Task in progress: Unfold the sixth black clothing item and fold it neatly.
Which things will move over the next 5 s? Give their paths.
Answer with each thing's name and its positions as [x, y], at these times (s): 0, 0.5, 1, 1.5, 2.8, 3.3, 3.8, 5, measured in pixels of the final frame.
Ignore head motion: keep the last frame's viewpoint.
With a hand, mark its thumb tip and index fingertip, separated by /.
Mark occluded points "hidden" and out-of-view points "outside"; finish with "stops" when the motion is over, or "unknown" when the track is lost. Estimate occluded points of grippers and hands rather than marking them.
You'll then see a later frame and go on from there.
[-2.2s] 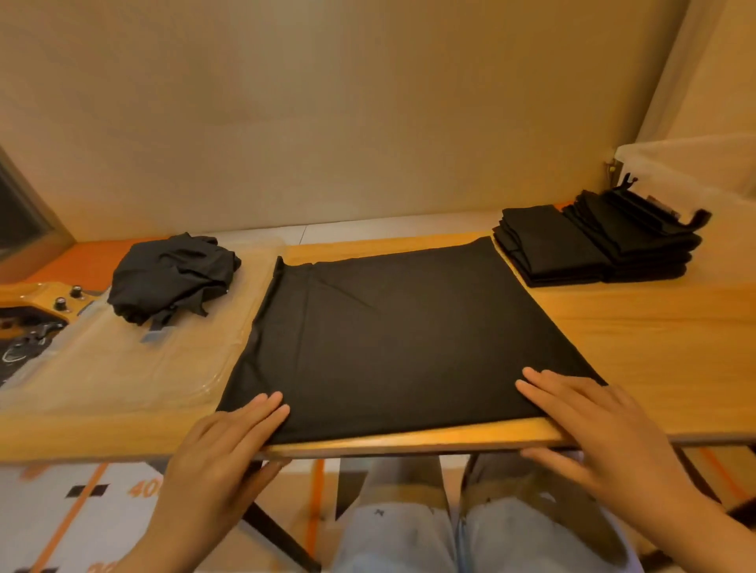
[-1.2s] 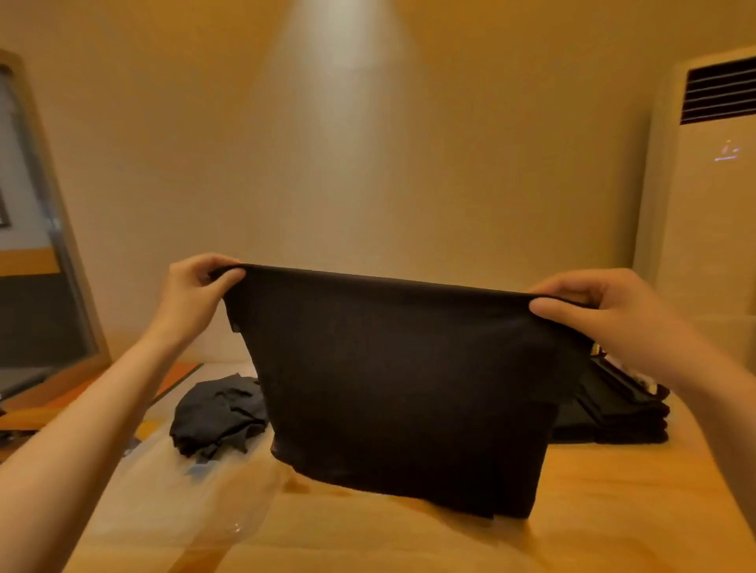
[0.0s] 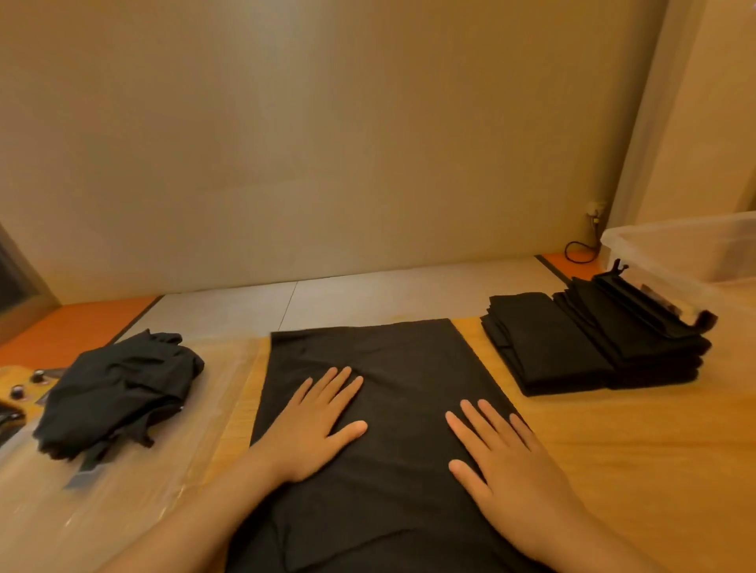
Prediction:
black garment: [384, 443] [393, 461] [380, 486] [375, 466] [363, 485] [364, 507] [367, 513] [378, 467]
left hand: [365, 421]/[362, 370] [393, 544]/[385, 447] [276, 567]/[277, 472] [339, 453]/[336, 402] outside/[311, 491] outside outside/[271, 559] [325, 390]/[318, 360]
right hand: [448, 449]/[438, 414] [386, 486]/[382, 426] [510, 502]/[504, 441] [398, 437]/[394, 390] [448, 531]/[417, 442] outside/[470, 538] outside/[487, 539] [449, 563]/[411, 452]

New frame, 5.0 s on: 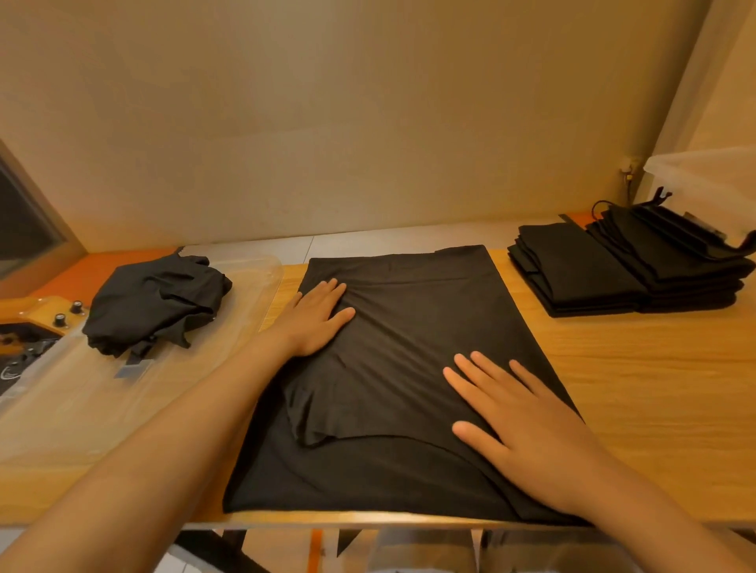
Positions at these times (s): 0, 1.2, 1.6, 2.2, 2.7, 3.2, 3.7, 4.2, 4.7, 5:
black garment: [404, 372] [409, 390] [409, 387] [410, 416] [403, 356] [407, 331] [404, 335] [399, 329] [393, 318] [407, 329]
left hand: [351, 309]/[343, 284] [307, 498]/[317, 387] [263, 538]/[287, 418] [271, 529]/[316, 466] [252, 385]/[285, 386] [314, 279]/[305, 298] [305, 285]/[295, 297] [303, 281]/[287, 288] [386, 315]/[348, 289] [357, 288]/[333, 256]
right hand: [479, 428]/[439, 353] [549, 466]/[500, 391] [602, 548]/[554, 417] [604, 547]/[544, 476] [584, 345]/[553, 331] [487, 263]/[484, 254] [475, 256]/[465, 251] [474, 252]/[467, 249] [419, 281]/[405, 269] [419, 320]/[434, 285]

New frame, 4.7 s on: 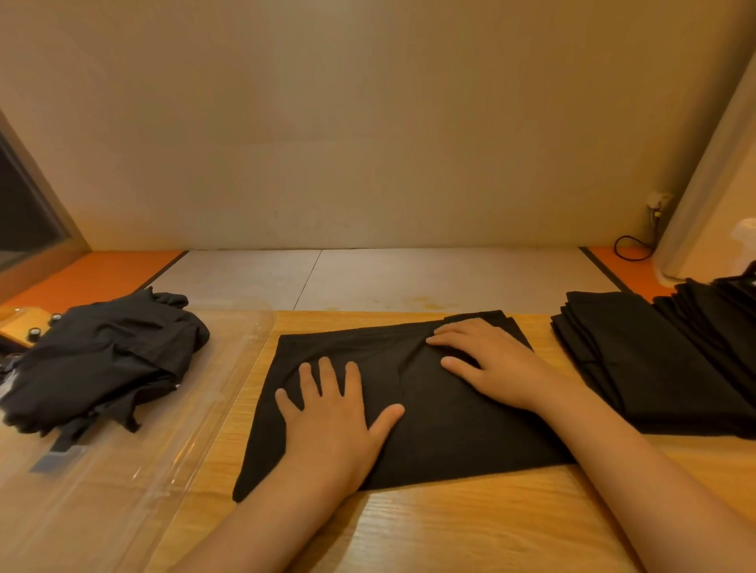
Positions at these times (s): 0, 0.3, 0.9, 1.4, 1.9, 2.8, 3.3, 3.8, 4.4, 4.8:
black garment: [404, 402] [423, 427] [434, 502] [435, 509] [438, 484] [428, 531] outside outside [441, 471] [442, 475]
left hand: [396, 402]/[350, 356] [362, 372]/[335, 314] outside/[426, 449] outside/[447, 459] outside/[444, 465] outside outside outside [355, 389]/[360, 386] [343, 398]/[348, 383]
right hand: [439, 355]/[422, 335] [440, 419]/[459, 365] outside/[439, 490] [463, 504]/[429, 426] [443, 375]/[432, 331] outside outside outside [483, 378]/[478, 368] [495, 387]/[489, 380]

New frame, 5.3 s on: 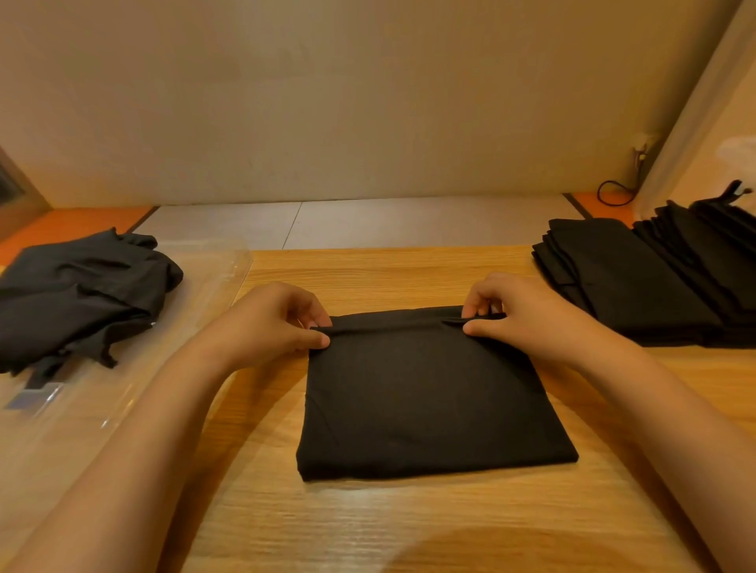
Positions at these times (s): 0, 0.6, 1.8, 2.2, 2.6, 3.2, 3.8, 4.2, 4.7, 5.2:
black garment: [423, 396] [421, 388] [417, 376] [424, 374] [410, 400] [437, 520] [424, 548] [421, 545] [411, 413] [413, 421]
left hand: [331, 336]/[334, 326] [326, 318]/[330, 320] [348, 314]/[332, 282] [382, 389]/[368, 330] [405, 487]/[368, 396] outside/[345, 473] outside/[369, 569] outside/[354, 543] [349, 360]/[338, 373] [354, 360]/[348, 371]
right hand: [459, 324]/[458, 319] [466, 302]/[456, 294] [467, 298]/[470, 265] [404, 393]/[400, 335] [478, 386]/[453, 333] outside/[371, 539] outside/[463, 568] [525, 560]/[499, 562] [474, 364]/[477, 353] [481, 359]/[477, 352]

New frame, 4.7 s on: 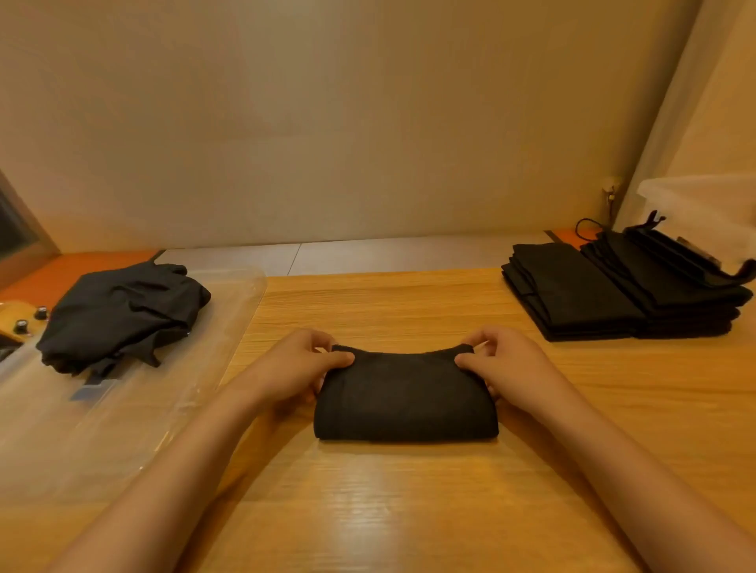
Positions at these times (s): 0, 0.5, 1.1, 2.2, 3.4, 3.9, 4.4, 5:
black garment: [404, 396] [407, 406] [405, 458] [423, 420] [412, 420] [463, 361] [558, 274] [561, 293]
left hand: [353, 353]/[344, 367] [357, 352]/[352, 363] [372, 421]/[382, 395] [388, 473]/[402, 424] [385, 431]/[368, 385] [462, 323]/[436, 316] [558, 224]/[548, 222] [562, 242]/[553, 236]
right hand: [453, 353]/[456, 346] [458, 349]/[456, 344] [440, 402]/[444, 393] [479, 465]/[460, 442] [472, 431]/[491, 409] [558, 356]/[557, 348] [605, 276]/[643, 267] [594, 293]/[644, 274]

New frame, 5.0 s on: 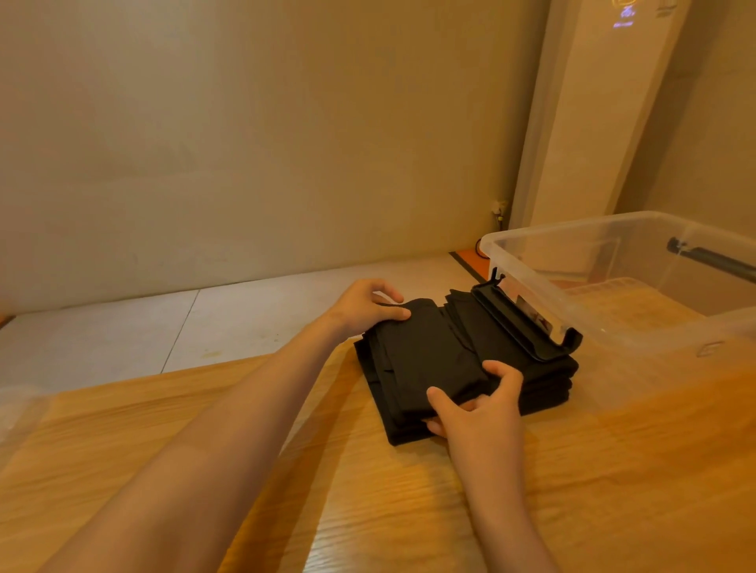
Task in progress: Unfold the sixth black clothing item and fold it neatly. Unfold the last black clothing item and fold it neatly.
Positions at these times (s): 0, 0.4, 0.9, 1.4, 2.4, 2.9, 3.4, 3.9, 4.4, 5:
left hand: [410, 311]/[403, 302] [408, 312]/[402, 304] [404, 283]/[405, 269] [421, 339]/[437, 311] [212, 449]/[218, 380] outside outside outside [36, 379]/[46, 362] outside
right hand: [427, 386]/[478, 354] [426, 387]/[474, 355] [462, 346]/[484, 332] [405, 392]/[422, 368] [274, 468]/[275, 419] outside outside outside [222, 309]/[231, 342] [328, 307]/[318, 329]

